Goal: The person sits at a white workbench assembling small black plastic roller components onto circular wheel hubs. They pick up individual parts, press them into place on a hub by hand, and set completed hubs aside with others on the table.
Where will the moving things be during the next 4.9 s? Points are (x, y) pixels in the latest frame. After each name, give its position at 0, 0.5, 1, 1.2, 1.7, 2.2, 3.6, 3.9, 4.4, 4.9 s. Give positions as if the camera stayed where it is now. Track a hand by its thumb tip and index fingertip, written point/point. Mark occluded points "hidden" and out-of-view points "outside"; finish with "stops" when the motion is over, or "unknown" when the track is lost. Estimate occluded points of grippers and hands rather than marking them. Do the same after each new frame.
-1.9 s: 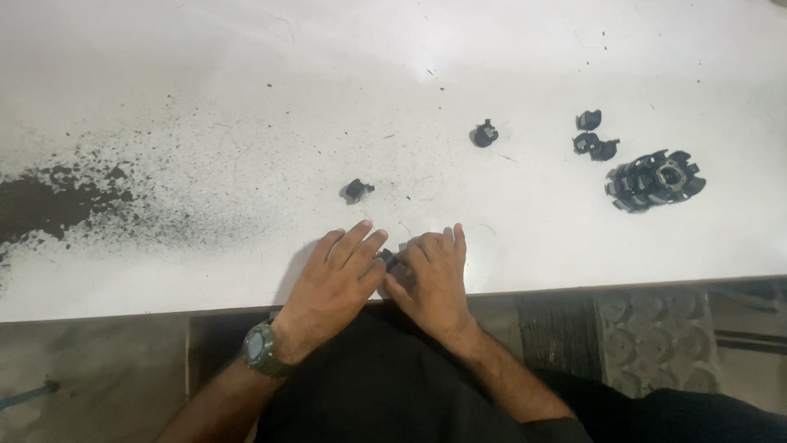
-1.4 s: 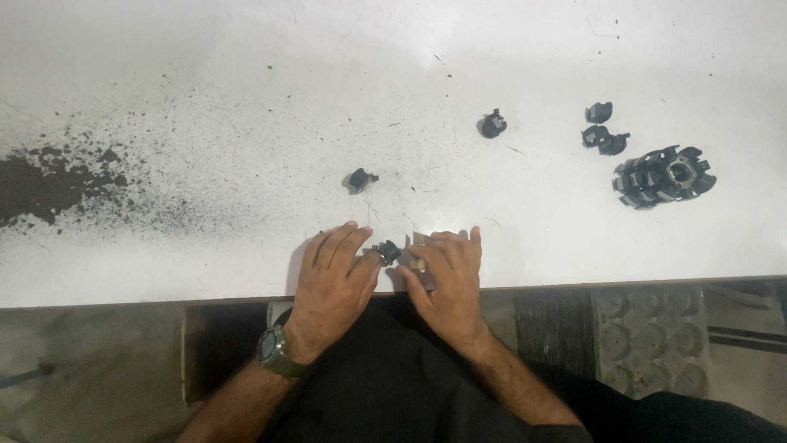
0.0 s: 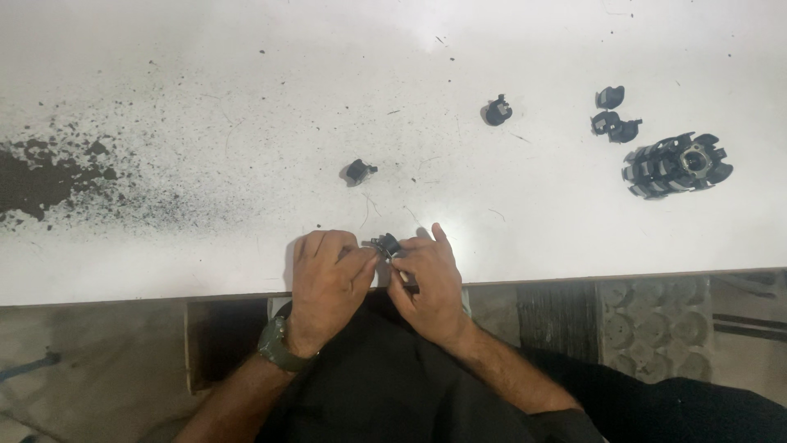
small black plastic bobbin: (386, 245) (386, 248) (385, 245) (383, 245) (382, 247) (377, 253) (453, 198) (481, 174) stops
small black plastic bobbin: (358, 171) (358, 171) (358, 171) (358, 171) (358, 171) (358, 171) (358, 171) (367, 206) (382, 248) (385, 247)
small hand blade tool: (408, 282) (407, 288) (408, 256) (406, 225) (401, 233) (396, 233) (461, 222) (439, 222) (397, 228) (415, 234)
left hand: (373, 259)/(371, 253) (376, 260)/(378, 252) (371, 256)/(367, 235) (364, 249)/(363, 232) (361, 264)/(363, 256) (358, 257)/(356, 254) (363, 189)/(347, 162) (367, 218)/(369, 206) (359, 255)/(376, 228) (374, 263)/(371, 251)
right hand: (394, 272)/(397, 266) (394, 272)/(394, 266) (409, 259)/(403, 251) (393, 264)/(399, 235) (387, 267)/(392, 241) (386, 272)/(389, 246) (452, 228)/(455, 219) (434, 244)/(429, 228) (383, 265)/(389, 237) (400, 263)/(404, 244)

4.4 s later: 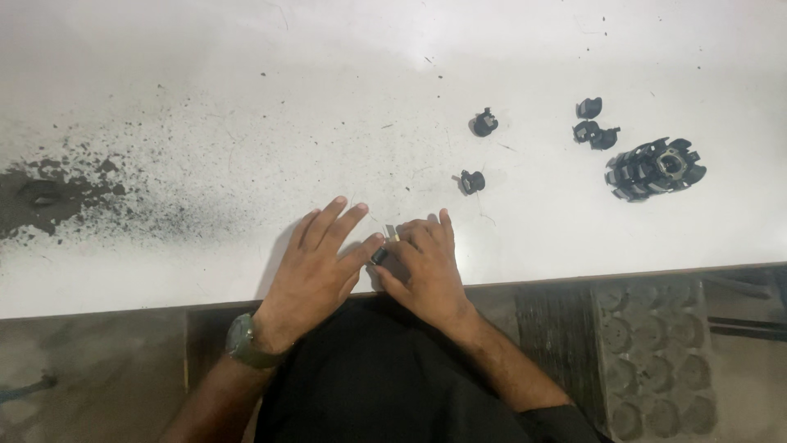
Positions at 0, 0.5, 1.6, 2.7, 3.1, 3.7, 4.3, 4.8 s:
small hand blade tool: (393, 236) (410, 241) (403, 291) hidden hidden (394, 244) (402, 240) (428, 294)
left hand: (357, 263)/(373, 237) (372, 271)/(368, 259) (371, 269)/(369, 261) (364, 262)/(362, 254) (376, 254)/(370, 250) (366, 273)/(368, 265) (366, 265)/(362, 265) (375, 268)/(365, 273)
right hand: (380, 273)/(386, 245) (397, 270)/(400, 251) (390, 282)/(392, 273) (402, 274)/(395, 267) (382, 273)/(389, 244) (380, 280)/(387, 253) (387, 277)/(392, 251) (401, 276)/(400, 259)

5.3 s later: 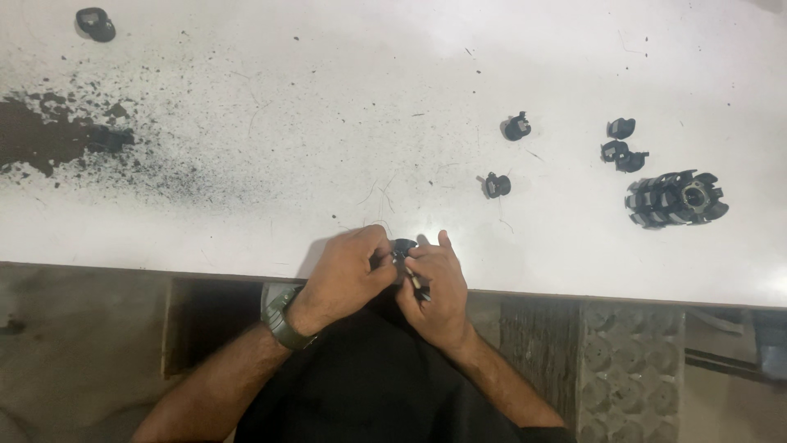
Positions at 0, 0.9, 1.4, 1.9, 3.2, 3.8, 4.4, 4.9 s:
small black plastic bobbin: (402, 250) (526, 197) stops
small black plastic bobbin: (111, 139) (120, 127) (387, 249) (404, 249) (397, 247) stops
small hand blade tool: (417, 284) (509, 215) (422, 229) (421, 230) (414, 282) (409, 284) (412, 292) (408, 281)
left hand: (388, 261)/(379, 262) (125, 116)/(98, 128) (373, 258)/(387, 241) (392, 262)/(400, 246) (387, 261)/(388, 255) (386, 262)/(386, 256) (383, 258)/(387, 247) (382, 256)/(388, 244)
right hand: (405, 274)/(409, 261) (508, 226)/(517, 211) (408, 266)/(413, 236) (405, 266)/(412, 236) (402, 272)/(409, 262) (397, 277)/(402, 269) (401, 279)/(402, 272) (400, 269)/(398, 263)

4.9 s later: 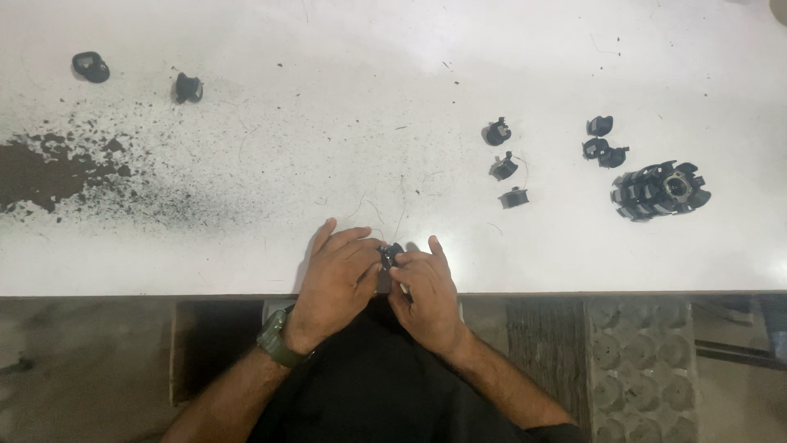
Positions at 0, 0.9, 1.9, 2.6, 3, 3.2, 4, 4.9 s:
small black plastic bobbin: (391, 255) (393, 253) (390, 261) (396, 259) (397, 259) (418, 242) (605, 222) (605, 222)
small black plastic bobbin: (188, 89) (188, 89) (188, 89) (188, 89) (188, 89) (188, 89) hidden (404, 259)
small hand blade tool: (405, 290) (408, 239) (400, 241) (411, 295) (413, 296) (432, 271) (413, 233) (413, 238)
left hand: (377, 267)/(383, 255) (336, 269)/(331, 237) (368, 260)/(365, 259) (382, 269)/(370, 270) (387, 268)/(377, 271) (385, 258)/(377, 257) (351, 247)/(353, 234) (377, 275)/(388, 259)
right hand: (396, 279)/(394, 272) (390, 271)/(404, 249) (388, 279)/(394, 255) (397, 286)/(404, 273) (400, 284)/(403, 273) (428, 257)/(432, 247) (408, 264)/(407, 249) (398, 280)/(408, 250)

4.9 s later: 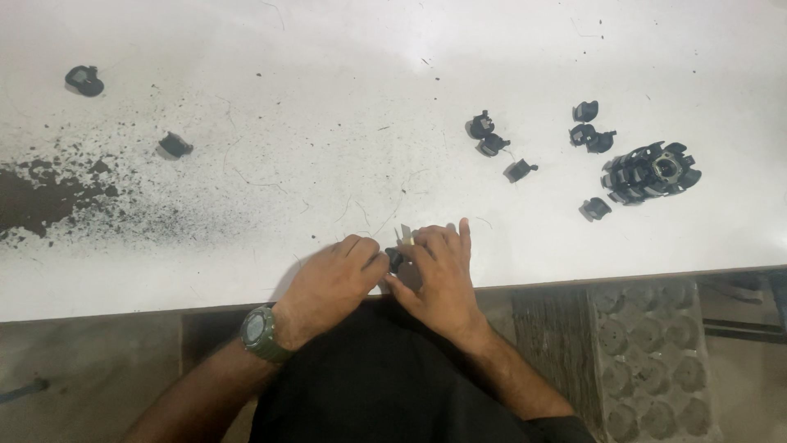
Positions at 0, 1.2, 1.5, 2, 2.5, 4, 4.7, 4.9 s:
small black plastic bobbin: (395, 258) (385, 261) (386, 261) (384, 262) (384, 261) (376, 271) (390, 268) (391, 268)
small hand blade tool: (406, 236) (406, 296) (407, 298) (406, 304) (408, 297) (389, 247) (413, 302) (414, 303)
left hand: (372, 276)/(381, 259) (376, 281)/(376, 275) (379, 277)/(379, 267) (374, 274)/(372, 269) (375, 272)/(378, 261) (357, 277)/(353, 278) (377, 277)/(367, 278) (380, 278)/(371, 280)
right hand: (394, 279)/(401, 249) (394, 289)/(395, 279) (393, 290)/(394, 280) (395, 294)/(395, 286) (394, 284)/(394, 278) (378, 290)/(383, 261) (398, 292)/(400, 284) (398, 290)/(400, 285)

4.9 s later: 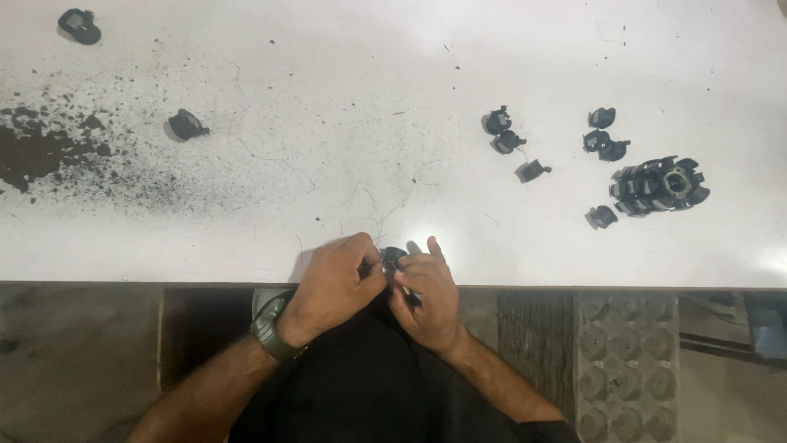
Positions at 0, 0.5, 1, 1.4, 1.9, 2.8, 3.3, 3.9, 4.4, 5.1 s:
small black plastic bobbin: (392, 258) (471, 203) (520, 175) stops
small black plastic bobbin: (186, 124) (186, 124) (292, 166) (392, 256) (389, 251) (388, 255) (384, 253) (383, 250) (381, 250) (378, 259)
small hand blade tool: (411, 295) (484, 220) (454, 227) (405, 229) (410, 234) (403, 291) (402, 306) (398, 289) (405, 227) (385, 238)
left hand: (379, 267)/(369, 268) (310, 190)/(293, 182) (300, 177)/(280, 177) (381, 270)/(392, 240) (375, 267)/(376, 257) (378, 273)/(378, 266) (370, 265)/(370, 258) (370, 260)/(372, 251) (357, 255)/(360, 231) (361, 264)/(363, 257)
right hand: (395, 281)/(398, 276) (476, 225)/(483, 220) (452, 242)/(447, 233) (391, 274)/(395, 241) (394, 269)/(403, 248) (390, 281)/(394, 275) (387, 287)/(393, 282) (388, 274)/(388, 268) (389, 270)/(396, 243) (372, 279)/(380, 250)

